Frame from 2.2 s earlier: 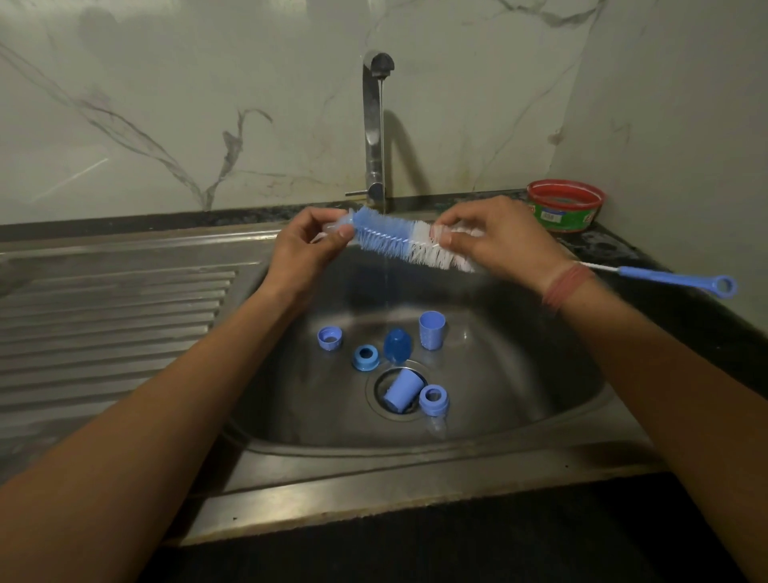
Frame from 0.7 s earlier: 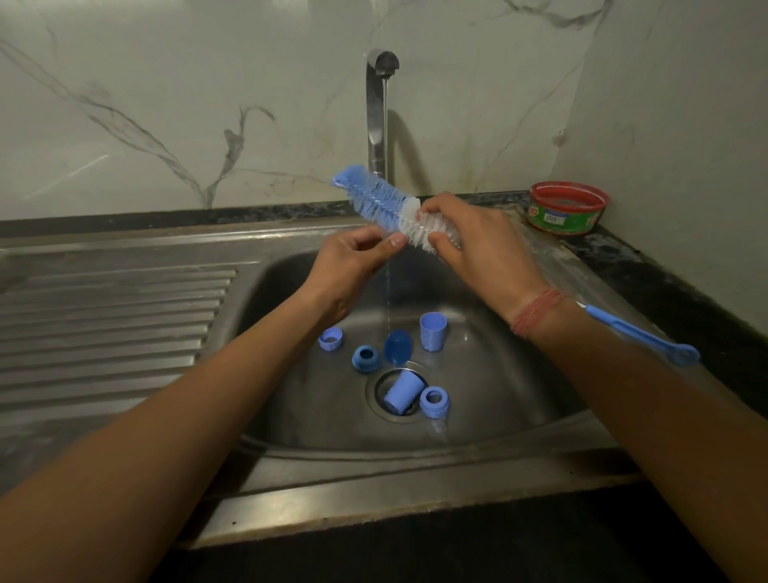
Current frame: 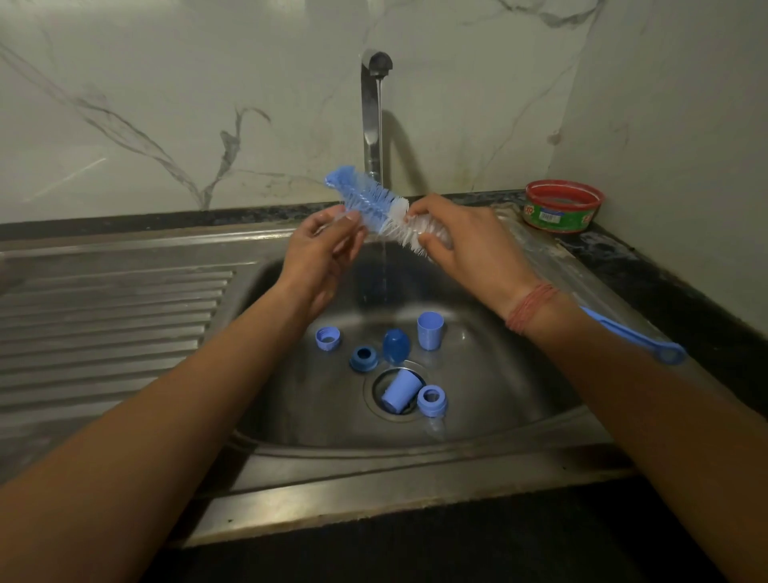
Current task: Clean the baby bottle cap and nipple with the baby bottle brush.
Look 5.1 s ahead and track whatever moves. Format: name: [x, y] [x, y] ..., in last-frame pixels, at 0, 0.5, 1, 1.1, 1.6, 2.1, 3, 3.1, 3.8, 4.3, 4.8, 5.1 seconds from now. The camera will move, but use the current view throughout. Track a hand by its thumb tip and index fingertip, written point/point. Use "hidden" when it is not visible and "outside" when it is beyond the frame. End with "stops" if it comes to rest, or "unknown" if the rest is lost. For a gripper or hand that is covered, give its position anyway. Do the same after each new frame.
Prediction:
blue and white bottle brush: [398, 219] [408, 215] [447, 227] [450, 228] [452, 228] [452, 230] [451, 232] [451, 232] [448, 233] stops
clear bottle nipple: [349, 225] [413, 259] [366, 255] [369, 252] [386, 241] [381, 229] [377, 227] [381, 220] [392, 236] [388, 238] [384, 225] [388, 233]
left hand: [349, 218]/[344, 212] [427, 266]/[416, 246] [378, 266]/[376, 246] [376, 266]/[375, 242] [395, 247]/[391, 233] [375, 222]/[389, 234] [377, 213]/[387, 230] [387, 224]/[392, 232] [396, 238]/[391, 234] [385, 237]/[387, 231] [384, 225]/[393, 230] [388, 233]/[391, 229]
right hand: [422, 234]/[412, 209] [429, 231]/[423, 206] [469, 240]/[461, 221] [473, 240]/[465, 221] [471, 240]/[467, 219] [468, 242]/[467, 220] [470, 243]/[466, 221] [471, 243]/[466, 222] [467, 246]/[463, 222] stops

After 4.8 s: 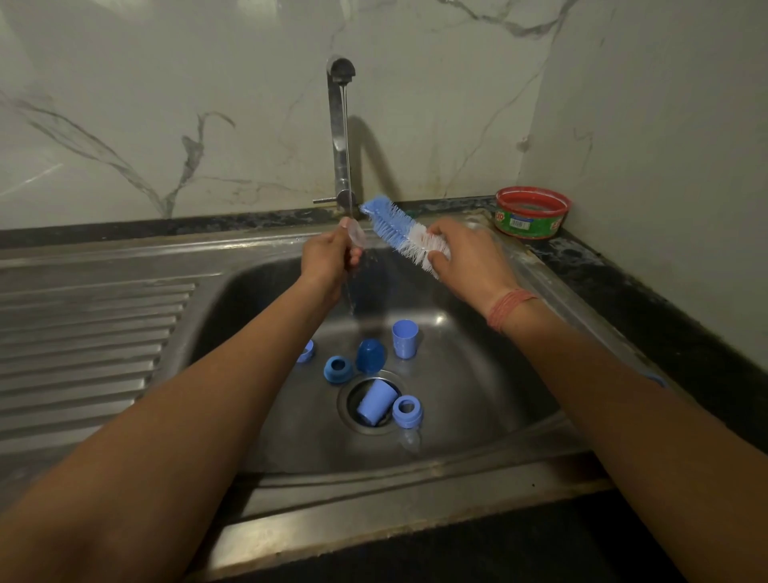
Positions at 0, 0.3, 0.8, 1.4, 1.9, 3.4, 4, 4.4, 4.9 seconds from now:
blue and white bottle brush: [415, 240] [415, 240] [414, 238] [412, 237] [390, 246] [381, 263] [387, 259] [388, 237] [371, 227]
clear bottle nipple: [354, 233] [359, 242] [360, 241] [346, 227] [326, 222] [300, 236] [306, 234] [299, 227] [296, 236]
left hand: [354, 233]/[363, 238] [358, 241]/[361, 237] [358, 241]/[358, 234] [336, 222]/[349, 226] [332, 219]/[335, 213] [312, 238]/[317, 220] [316, 245]/[318, 224] [297, 227]/[309, 224] [360, 248]/[364, 234]
right hand: [434, 252]/[430, 230] [434, 252]/[429, 230] [434, 252]/[428, 229] [429, 250]/[424, 228] [413, 254]/[400, 231] [399, 266]/[390, 253] [410, 263]/[399, 248] [414, 233]/[404, 217] [400, 238]/[386, 210]

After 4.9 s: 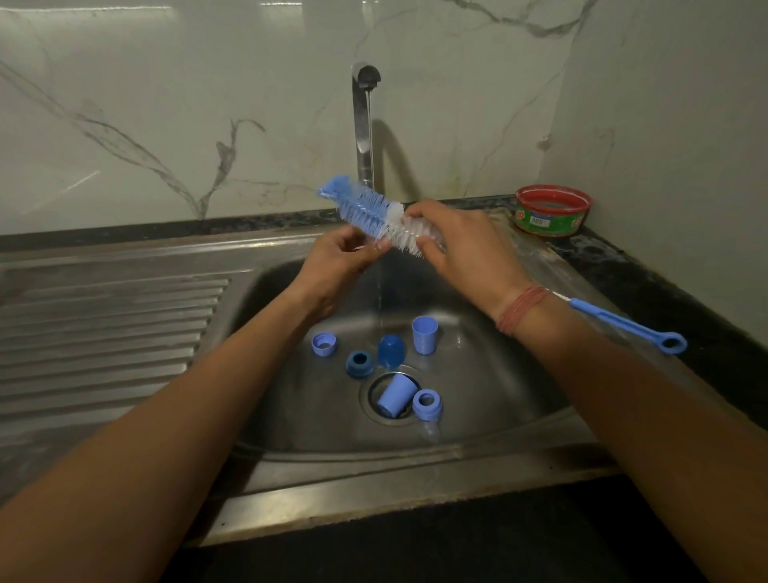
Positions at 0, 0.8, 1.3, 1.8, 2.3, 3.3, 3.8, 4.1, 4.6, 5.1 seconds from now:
blue and white bottle brush: [395, 224] [419, 237] [454, 240] [447, 245] [418, 318] [388, 337] [383, 338] [347, 332] [310, 329] [369, 319]
clear bottle nipple: [323, 234] [318, 245] [375, 237] [360, 189] [288, 304] outside outside outside outside hidden
left hand: [383, 245]/[387, 231] [331, 249]/[328, 237] [370, 222]/[382, 231] [364, 211]/[380, 219] [274, 295]/[281, 284] outside outside outside outside [256, 289]/[257, 282]
right hand: [422, 234]/[409, 208] [445, 246]/[430, 223] [480, 245]/[464, 222] [472, 252]/[459, 233] [436, 319]/[418, 306] [420, 340]/[391, 331] [410, 340]/[386, 326] [382, 347]/[350, 318] [345, 347]/[309, 310] [400, 321]/[377, 297]

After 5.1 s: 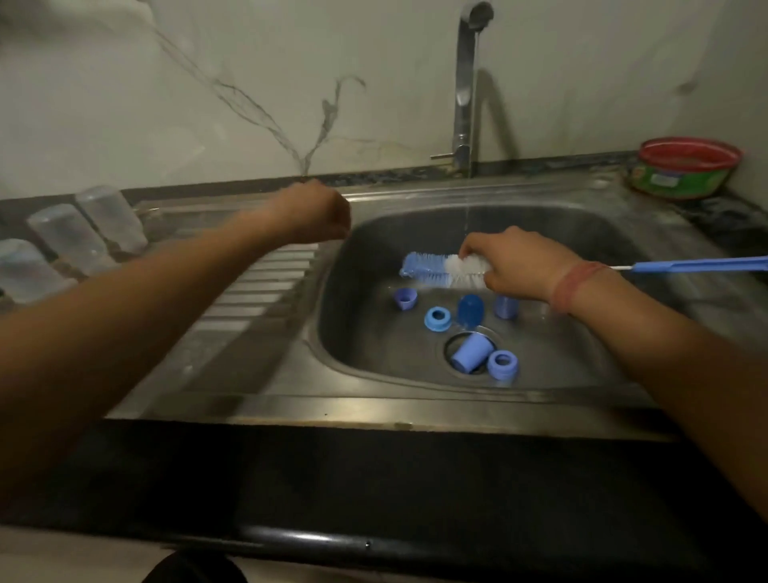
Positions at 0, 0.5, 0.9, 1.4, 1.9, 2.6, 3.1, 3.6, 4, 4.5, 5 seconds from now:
blue and white bottle brush: [455, 272] [517, 275] [518, 258] [503, 220] [508, 218] [518, 211] [513, 194] [516, 209] [518, 204] [517, 189] [523, 201]
clear bottle nipple: hidden [510, 384] [521, 338] [444, 220] [453, 198] [457, 190] [452, 184] [455, 189] [458, 182] stops
left hand: [352, 237]/[352, 232] [489, 389]/[508, 374] [510, 351]/[517, 327] [441, 217]/[447, 213] [458, 199]/[465, 202] [459, 193]/[469, 185] [451, 179]/[463, 190] [453, 184]/[462, 200] [457, 181]/[465, 183] [452, 167]/[468, 191] [455, 180]/[464, 179]
right hand: [487, 276]/[465, 252] [536, 271]/[528, 253] [534, 261]/[534, 243] [521, 226]/[516, 206] [526, 226]/[521, 202] [540, 213]/[523, 197] [541, 197]/[518, 180] [540, 209]/[528, 189] [541, 203]/[528, 187] [541, 194]/[527, 175] [544, 206]/[537, 186]

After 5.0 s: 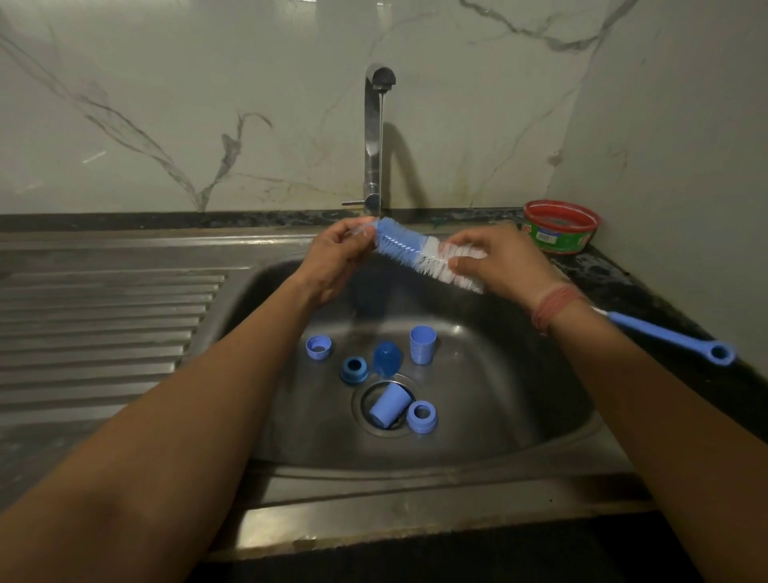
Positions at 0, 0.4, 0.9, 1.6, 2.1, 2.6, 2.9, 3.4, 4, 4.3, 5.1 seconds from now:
blue and white bottle brush: [431, 256] [432, 253] [439, 244] [428, 239] [423, 242] [425, 240] [421, 241] [420, 246] [419, 246] [402, 246] [396, 249]
clear bottle nipple: [364, 230] [370, 241] [360, 249] [398, 242] [392, 247] [399, 241] [384, 228] [382, 236] [382, 236] [363, 224] [366, 233]
left hand: [366, 230]/[375, 229] [372, 237]/[380, 231] [363, 234]/[367, 243] [408, 229]/[416, 250] [394, 231]/[405, 250] [398, 232]/[408, 240] [387, 227]/[395, 229] [383, 235]/[388, 235] [390, 241]/[394, 240] [368, 224]/[372, 226] [365, 221]/[373, 233]
right hand: [450, 262]/[443, 241] [455, 255]/[442, 238] [465, 252]/[451, 230] [443, 254]/[443, 231] [433, 260]/[434, 234] [436, 255]/[438, 232] [432, 255]/[431, 232] [430, 260]/[428, 234] [426, 257]/[426, 235] [418, 264]/[409, 237] [409, 270]/[399, 238]

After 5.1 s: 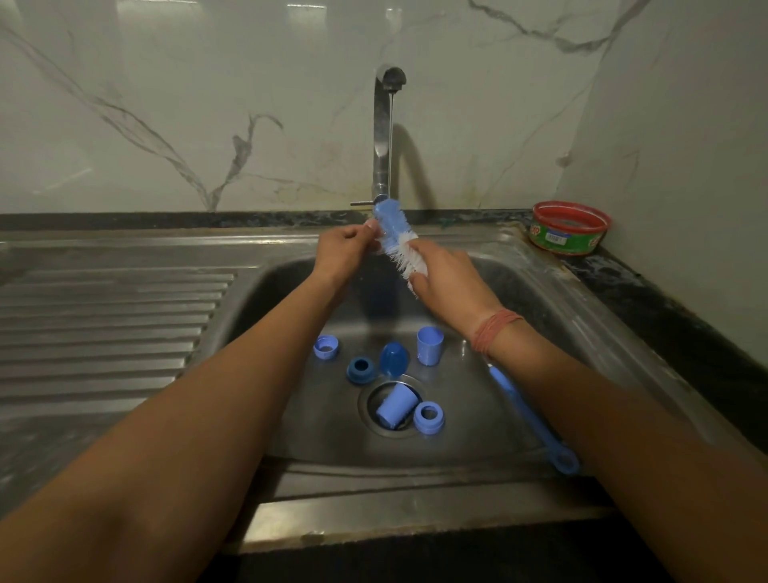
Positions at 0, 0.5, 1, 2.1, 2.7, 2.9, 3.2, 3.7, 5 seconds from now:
blue and white bottle brush: [404, 249] [415, 238] [425, 244] [414, 239] [403, 243] [387, 255] [418, 246] [428, 243] [404, 251]
clear bottle nipple: [374, 233] [391, 239] [383, 242] [390, 247] [381, 245] [349, 242] [389, 240] [416, 255] [384, 247]
left hand: [373, 221]/[381, 233] [394, 231]/[399, 246] [383, 240]/[394, 241] [396, 247]/[408, 247] [376, 241]/[387, 241] [357, 237]/[364, 238] [393, 242]/[397, 243] [417, 258]/[418, 256] [382, 248]/[383, 259]
right hand: [417, 269]/[407, 238] [430, 257]/[417, 228] [436, 260]/[429, 240] [423, 259]/[423, 230] [413, 264]/[406, 233] [406, 272]/[397, 239] [429, 262]/[425, 230] [432, 256]/[427, 234] [413, 269]/[398, 243]

